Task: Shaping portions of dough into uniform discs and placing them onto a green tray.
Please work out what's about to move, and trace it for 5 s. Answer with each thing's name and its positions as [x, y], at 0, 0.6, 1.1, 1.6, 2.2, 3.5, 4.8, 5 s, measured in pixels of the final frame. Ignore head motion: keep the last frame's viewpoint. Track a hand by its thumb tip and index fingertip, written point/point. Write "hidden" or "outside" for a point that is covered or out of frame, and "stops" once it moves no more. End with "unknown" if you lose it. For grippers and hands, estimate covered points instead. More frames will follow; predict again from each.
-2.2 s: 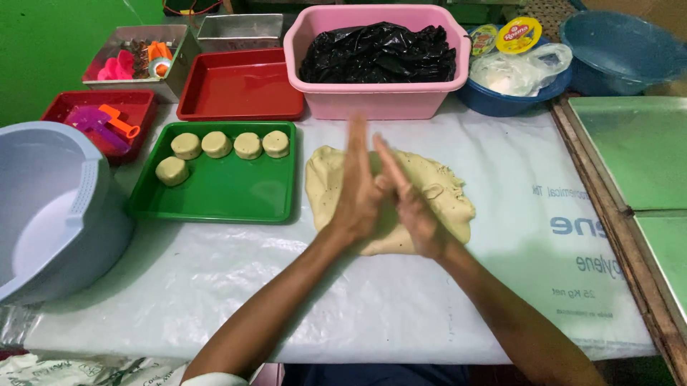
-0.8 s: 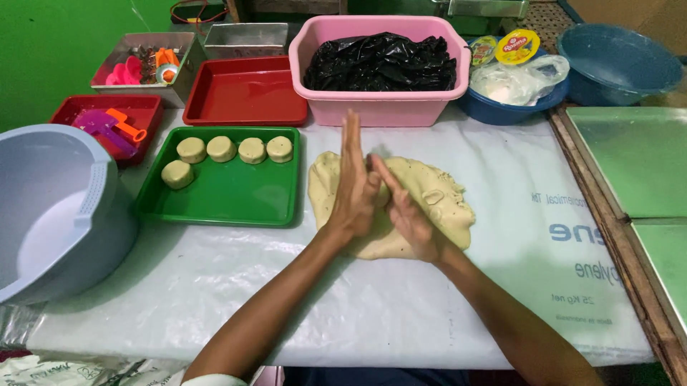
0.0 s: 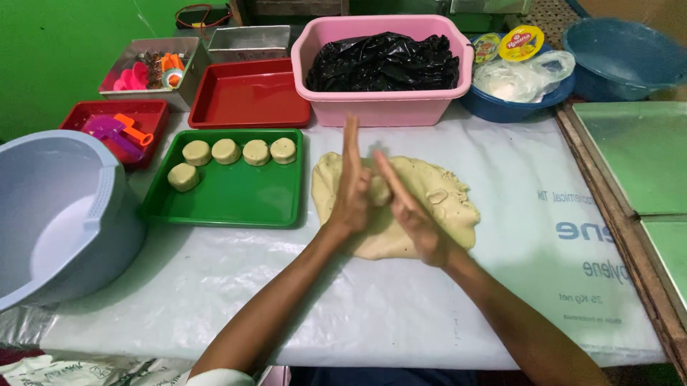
round dough disc: [379, 191] [382, 194] [425, 196] [392, 172] [407, 186] [414, 182] [403, 188] [409, 187]
left hand: [365, 187]/[357, 118] [371, 193]/[363, 113] [440, 205]/[425, 163] [404, 170]/[383, 136] [405, 184]/[387, 142] [420, 203]/[396, 138] [407, 201]/[390, 134] [410, 194]/[391, 139]
right hand: [402, 199]/[386, 147] [392, 204]/[381, 154] [480, 150]/[440, 114] [379, 194]/[386, 145] [381, 195]/[385, 171] [384, 193]/[396, 171] [388, 207]/[384, 176] [388, 200]/[397, 176]

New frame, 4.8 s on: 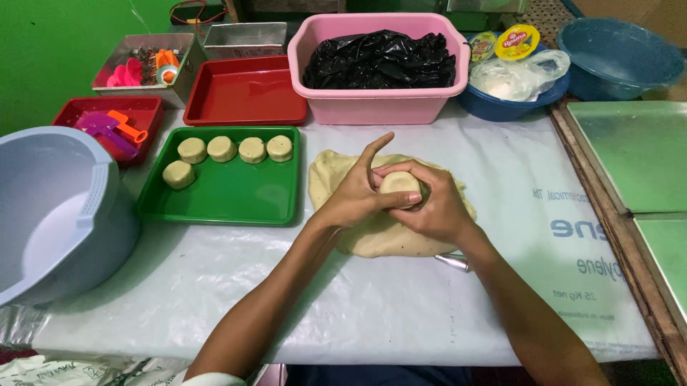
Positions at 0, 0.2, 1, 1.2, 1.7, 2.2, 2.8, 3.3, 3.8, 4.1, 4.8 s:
round dough disc: [400, 189] [406, 187] [402, 187] [406, 190] [410, 189] [410, 193] [406, 194] [409, 191] [407, 187] [402, 184] [420, 177]
left hand: [405, 202]/[388, 135] [408, 194]/[388, 140] [406, 196]/[392, 141] [407, 190]/[394, 142] [413, 203]/[394, 145] [410, 202]/[391, 145] [413, 199]/[391, 141] [410, 202]/[381, 135] [396, 169]/[380, 145] [406, 180]/[381, 141] [386, 152]/[392, 170]
right hand: [385, 208]/[382, 177] [386, 200]/[394, 176] [386, 208]/[382, 175] [386, 206]/[391, 180] [382, 202]/[389, 184] [381, 205]/[387, 189] [384, 206]/[382, 179] [388, 211]/[383, 180] [381, 212]/[391, 173] [383, 208]/[385, 157] [395, 179]/[403, 162]

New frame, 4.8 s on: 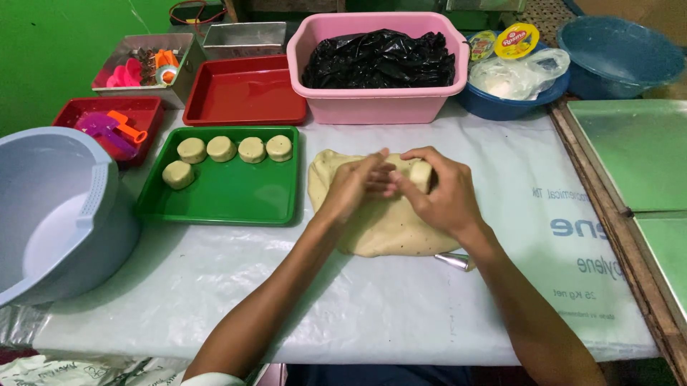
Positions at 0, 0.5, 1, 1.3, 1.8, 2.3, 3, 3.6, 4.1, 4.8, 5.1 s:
round dough disc: [420, 176] [401, 175] [403, 181] [405, 189] [404, 190] [408, 187] [408, 191] [403, 185] [398, 185] [410, 193] [410, 188]
left hand: [386, 151]/[392, 169] [398, 165]/[397, 180] [413, 185]/[408, 168] [414, 198]/[407, 170] [410, 185]/[406, 171] [418, 200]/[393, 142] [410, 192]/[388, 144] [413, 202]/[389, 141] [405, 184]/[384, 144] [410, 204]/[395, 146] [412, 198]/[394, 141]
right hand: [395, 178]/[403, 161] [390, 196]/[399, 161] [387, 200]/[386, 163] [381, 205]/[379, 167] [382, 205]/[381, 159] [382, 202]/[382, 156] [382, 202]/[381, 177] [387, 201]/[378, 164] [383, 206]/[376, 162] [380, 204]/[385, 189] [382, 203]/[385, 168]

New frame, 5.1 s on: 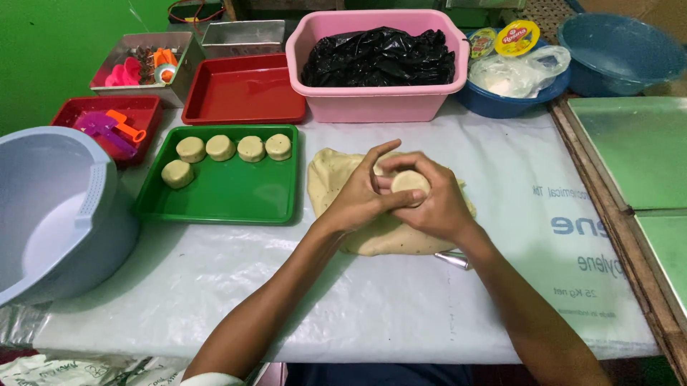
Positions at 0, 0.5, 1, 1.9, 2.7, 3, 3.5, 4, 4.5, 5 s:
round dough disc: [410, 187] [398, 174] [417, 147] [255, 148] [209, 159] stops
small lump of dough: hidden hidden hidden hidden hidden hidden hidden [434, 175] [430, 156] [407, 167]
left hand: [412, 196]/[394, 139] [407, 185]/[381, 140] [393, 173]/[392, 163] [429, 180]/[426, 157] [391, 179]/[382, 151] [377, 186]/[376, 158] [419, 187]/[422, 170] [411, 182]/[415, 169] [408, 161]/[410, 152] [415, 170]/[416, 158]
right hand: [381, 201]/[385, 166] [396, 190]/[388, 160] [408, 176]/[403, 127] [238, 160]/[240, 136] [249, 166]/[234, 149] [376, 129]/[371, 112] [442, 168]/[444, 151] [434, 189]/[429, 172] [430, 166]/[428, 153] [452, 148]/[449, 135]

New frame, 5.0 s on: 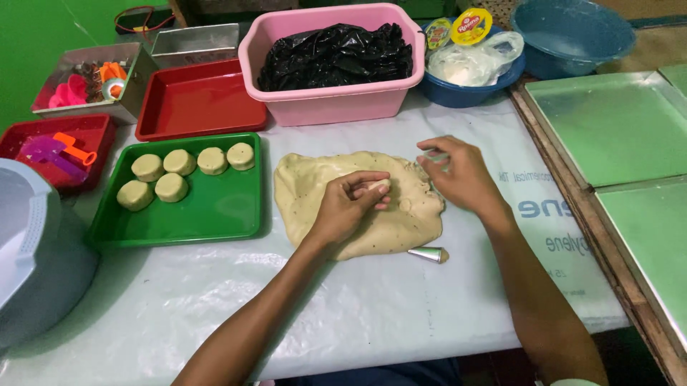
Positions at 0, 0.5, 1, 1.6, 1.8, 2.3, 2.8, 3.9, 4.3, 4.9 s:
ragged chunk of dough: hidden hidden hidden hidden hidden [418, 167] [420, 169] [430, 162] [433, 156] [440, 145]
left hand: [386, 190]/[387, 176] [389, 196]/[392, 185] [390, 198]/[394, 189] [391, 200]/[395, 190] [392, 199]/[395, 190] [393, 198]/[395, 189] [393, 198]/[395, 189] [394, 198]/[397, 190] [361, 170]/[377, 176] [362, 165]/[377, 175]
right hand: [422, 163]/[419, 150] [399, 179]/[405, 162] [402, 178]/[400, 163] [403, 177]/[394, 166] [408, 176]/[393, 169] [415, 174]/[403, 162] [413, 192]/[406, 164] [428, 177]/[419, 160] [424, 169]/[422, 150] [424, 152]/[432, 132]

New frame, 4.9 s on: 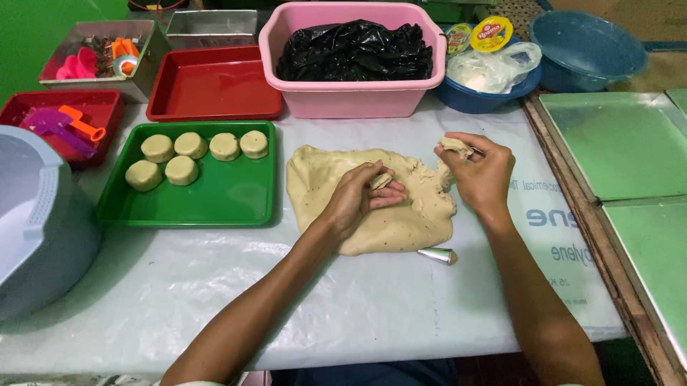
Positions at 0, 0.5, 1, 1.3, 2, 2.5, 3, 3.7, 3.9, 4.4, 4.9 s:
small lump of dough: [380, 180] [381, 181] [384, 183] [384, 185] [384, 193] [383, 189] [374, 185] [369, 188] [363, 190] [372, 178] [369, 182]
ragged chunk of dough: [456, 147] [450, 170] [463, 180] [464, 179] [476, 156] [396, 179] [374, 185] [369, 188] [363, 190] [372, 178] [369, 182]
left hand: [377, 161]/[390, 172] [382, 165]/[391, 174] [386, 170]/[393, 176] [388, 173]/[395, 176] [393, 175]/[393, 182] [385, 158]/[385, 168] [389, 172]/[396, 162] [375, 148]/[377, 191] [367, 146]/[373, 186] [399, 192]/[395, 162] [383, 175]/[389, 162]
right hand: [439, 153]/[450, 133] [442, 208]/[435, 154] [450, 200]/[443, 183] [452, 192]/[444, 183] [457, 165]/[452, 148] [398, 205]/[387, 158] [404, 176]/[414, 128] [445, 169]/[443, 161] [445, 186]/[445, 182] [451, 182]/[442, 176] [447, 160]/[445, 144]

